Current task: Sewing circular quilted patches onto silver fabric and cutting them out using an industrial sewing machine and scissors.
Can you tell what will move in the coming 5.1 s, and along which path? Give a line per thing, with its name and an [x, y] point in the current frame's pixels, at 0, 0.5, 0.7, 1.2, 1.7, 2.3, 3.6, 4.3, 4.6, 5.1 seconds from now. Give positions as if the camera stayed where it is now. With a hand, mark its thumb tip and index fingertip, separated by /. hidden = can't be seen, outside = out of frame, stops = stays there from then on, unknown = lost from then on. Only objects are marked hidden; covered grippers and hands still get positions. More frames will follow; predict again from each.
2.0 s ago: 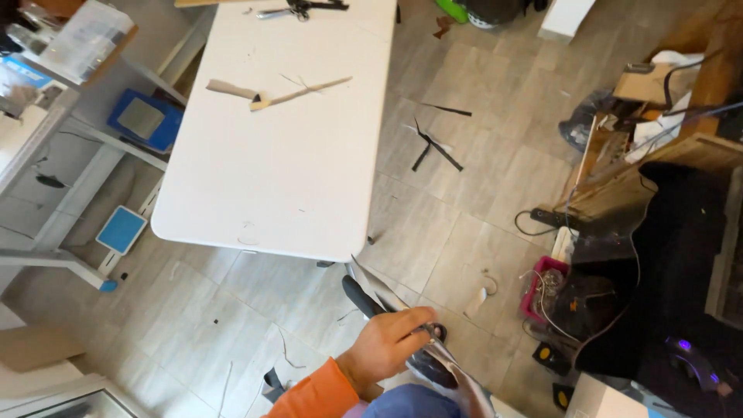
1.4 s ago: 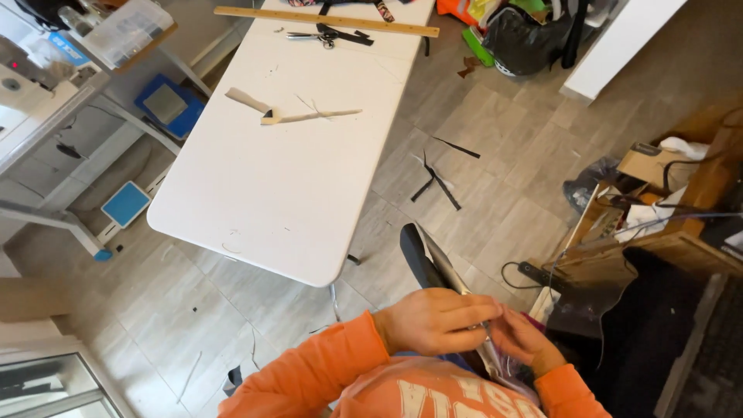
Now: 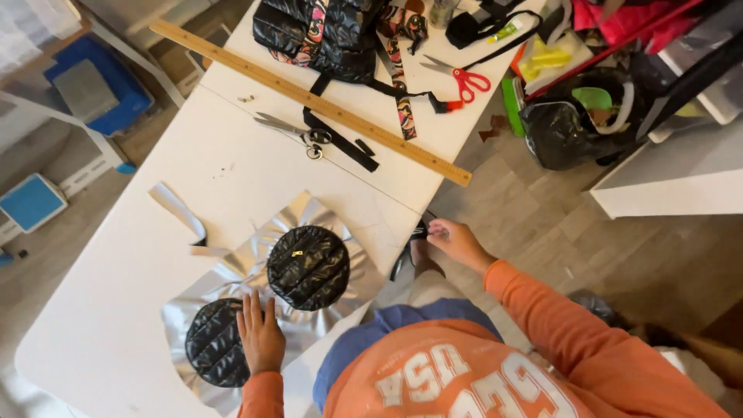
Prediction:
silver fabric sheet: [258, 284] [261, 276] [261, 276] [261, 276] [261, 276] [261, 282] [293, 298] [292, 299] [290, 298] [286, 296]
plain black quilted round patch: [221, 341] [222, 306] [222, 306] [222, 306] [222, 306] [232, 324] [252, 324] stops
black quilted round patch with zipper: [308, 267] [301, 257] [301, 257] [301, 257] [301, 257] [301, 257] [284, 275] [263, 283] stops
large metal tailor's scissors: [298, 132] [298, 132] [298, 132] [299, 132] [287, 164] [325, 329] [271, 352] [262, 339] [258, 337] [240, 329]
left hand: [272, 321]/[270, 301] [343, 335]/[331, 322] [356, 332]/[345, 322] [370, 374]/[359, 368] [318, 377]/[303, 369] [281, 346]/[252, 334] [268, 339]/[243, 320] [269, 340]/[242, 321] [267, 340]/[242, 320] [261, 342]/[243, 321]
right hand: [427, 236]/[428, 225] [500, 124]/[504, 103] [446, 133]/[444, 124] [333, 148]/[329, 125] [333, 157]/[335, 152] [392, 314]/[391, 295] [320, 367]/[324, 360] [311, 352]/[315, 349] [310, 351]/[313, 348] [301, 337]/[306, 334]

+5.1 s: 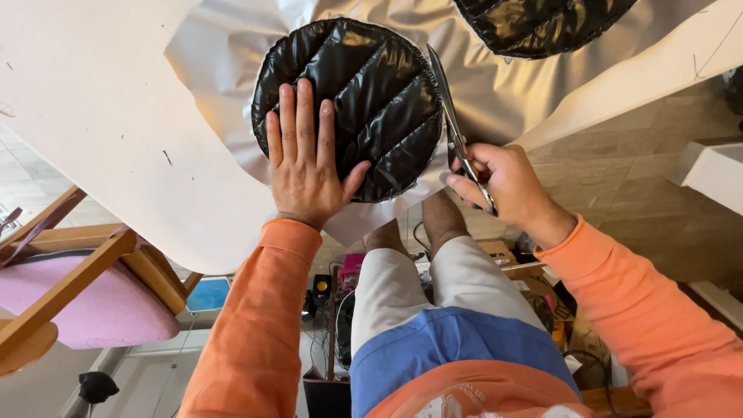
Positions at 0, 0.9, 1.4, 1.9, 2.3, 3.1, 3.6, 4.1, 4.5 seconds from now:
silver fabric sheet: [464, 75] [438, 47] [434, 28] outside outside outside [416, 1] outside outside
plain black quilted round patch: [347, 110] [345, 112] [343, 113] [338, 118] [328, 115] [323, 123] [306, 113] stops
black quilted round patch with zipper: [543, 16] [543, 16] [543, 16] [543, 16] [543, 16] outside outside outside outside
large metal tailor's scissors: [457, 142] [460, 118] [477, 112] [465, 84] [460, 77] [478, 87] [455, 118] [451, 101] [450, 80]
left hand: [370, 162]/[329, 101] [373, 160]/[327, 98] [370, 158]/[326, 99] [368, 161]/[324, 100] [364, 160]/[321, 99] [344, 166]/[325, 100] [398, 133]/[329, 85] [397, 130]/[323, 89] [400, 136]/[324, 92]
right hand: [448, 177]/[454, 172] [460, 160]/[463, 150] [485, 153]/[491, 143] [481, 124]/[483, 107] [477, 115]/[485, 101] [493, 116]/[496, 104] [459, 157]/[460, 150] [458, 140]/[459, 133] [463, 122]/[462, 109]

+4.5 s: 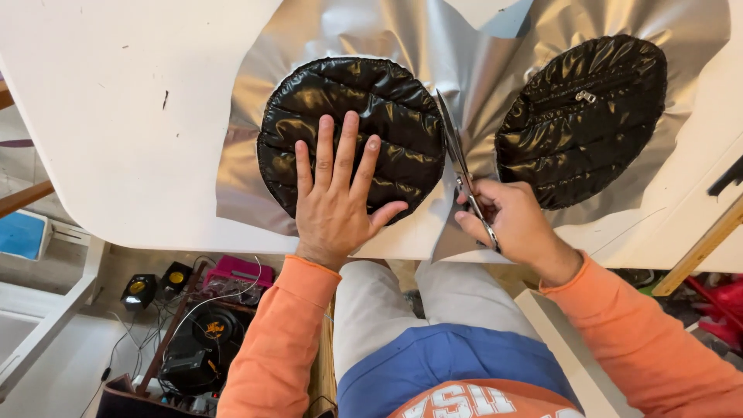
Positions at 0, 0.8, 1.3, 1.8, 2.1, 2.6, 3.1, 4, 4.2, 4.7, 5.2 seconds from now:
silver fabric sheet: [476, 104] [471, 109] [468, 112] [461, 115] [458, 110] [458, 108] [464, 113] [487, 115] [482, 113] [488, 118] [491, 115]
plain black quilted round patch: [352, 142] [347, 143] [344, 147] [338, 153] [336, 153] [335, 156] [328, 162] [330, 129] [309, 145] [293, 151] [288, 147]
large metal tailor's scissors: [463, 180] [472, 162] [466, 151] [462, 150] [461, 139] [461, 141] [461, 155] [454, 208] [439, 200] stops
left hand: [414, 202]/[378, 134] [404, 210]/[375, 141] [397, 216]/[376, 147] [383, 228]/[375, 155] [378, 231]/[372, 157] [375, 232]/[372, 162] [346, 232]/[367, 174] [352, 215]/[323, 190] [340, 224]/[305, 206] [332, 229]/[295, 212] [324, 230]/[284, 209]
right hand: [457, 215]/[461, 205] [472, 200]/[478, 196] [467, 187]/[476, 180] [466, 188]/[473, 172] [466, 176]/[474, 164] [463, 178]/[468, 158] [467, 191]/[475, 178] [446, 252]/[449, 238] [432, 243]/[430, 229] [426, 232]/[428, 223] [421, 226]/[428, 224]

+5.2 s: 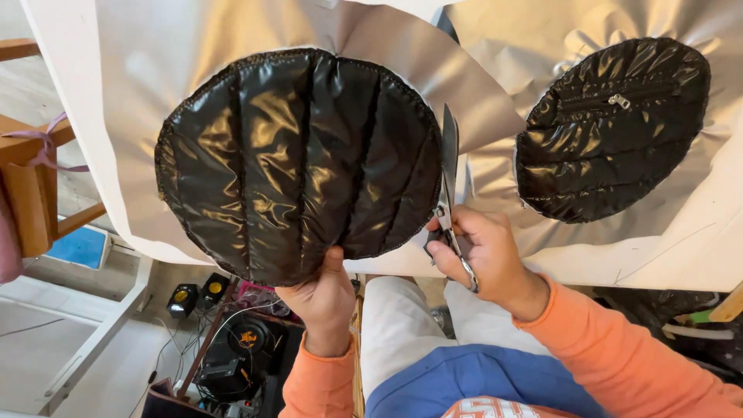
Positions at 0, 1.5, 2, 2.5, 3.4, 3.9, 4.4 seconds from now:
plain black quilted round patch: [300, 166] [284, 170] [274, 179] [290, 182] [305, 193] [307, 195] [300, 182]
left hand: [334, 245]/[295, 225] [290, 252]/[243, 232] [278, 253]/[227, 234] [284, 249]/[243, 228] [287, 250]/[263, 234] [269, 248]/[233, 218] [279, 254]/[183, 221]
right hand: [429, 242]/[438, 240] [427, 253]/[438, 243] [432, 252]/[440, 245] [434, 247]/[440, 235] [442, 241]/[449, 224] [449, 235]/[454, 221] [445, 245]/[444, 231]

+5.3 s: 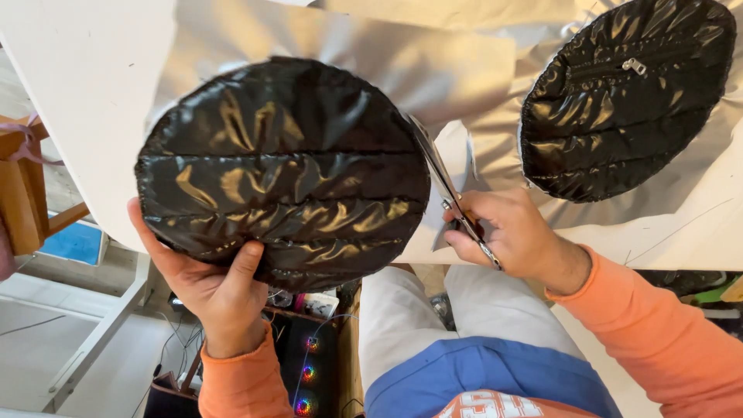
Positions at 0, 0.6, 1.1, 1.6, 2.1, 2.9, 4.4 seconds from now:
silver fabric sheet: [499, 110] [497, 113] [494, 104] [496, 96] stops
plain black quilted round patch: [283, 174] [297, 189] [279, 183] [298, 228] [306, 225] [274, 204] [281, 164]
large metal tailor's scissors: [453, 202] [451, 202] [439, 212] [436, 222] [439, 213] [438, 218] [440, 205]
left hand: [254, 242]/[136, 207] [254, 242]/[142, 197] [253, 245]/[164, 219] [253, 275]/[156, 240] [260, 274]/[175, 236] [194, 288]/[164, 205] [262, 235]/[202, 210]
right hand: [449, 235]/[450, 219] [448, 230]/[451, 220] [437, 246]/[437, 230] [440, 260]/[433, 248] [441, 247]/[438, 234] [439, 248]/[442, 238] [438, 234]/[437, 225]

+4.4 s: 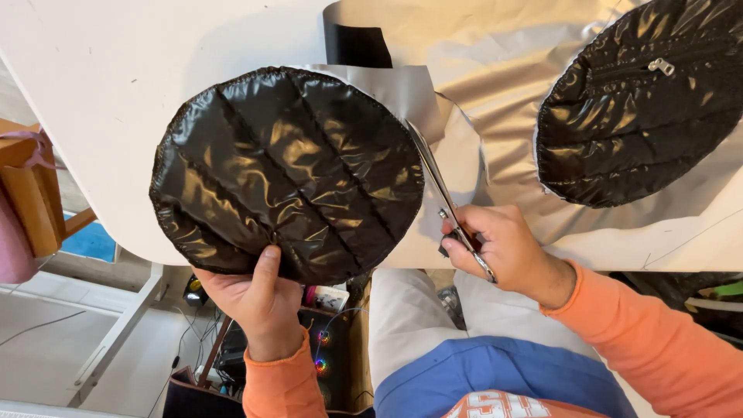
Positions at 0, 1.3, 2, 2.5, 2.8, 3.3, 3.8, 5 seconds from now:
silver fabric sheet: [505, 99] [509, 100] [509, 101] [511, 102] [511, 102] [511, 102] [511, 102] [525, 66]
plain black quilted round patch: [287, 175] [303, 203] [323, 228] [333, 241] [335, 248] [322, 248] [151, 28] outside
black quilted round patch with zipper: [647, 99] [647, 99] [647, 99] [647, 99] [647, 99] [647, 99] [647, 99] [669, 97]
large metal tailor's scissors: [449, 212] [455, 225] [455, 221] [455, 219] [456, 221] [467, 215] [464, 311] [611, 289]
left hand: [269, 248]/[209, 224] [265, 249]/[191, 204] [282, 259]/[243, 226] [285, 264]/[253, 223] [285, 267]/[260, 230] [275, 267]/[244, 224] [166, 129]/[64, 114] [667, 227]/[669, 215]
right hand: [447, 243]/[447, 233] [456, 251]/[457, 240] [457, 249]/[460, 238] [458, 253]/[458, 238] [460, 251]/[460, 237] [465, 249]/[470, 234] [468, 341]/[466, 326] [605, 310]/[584, 297]

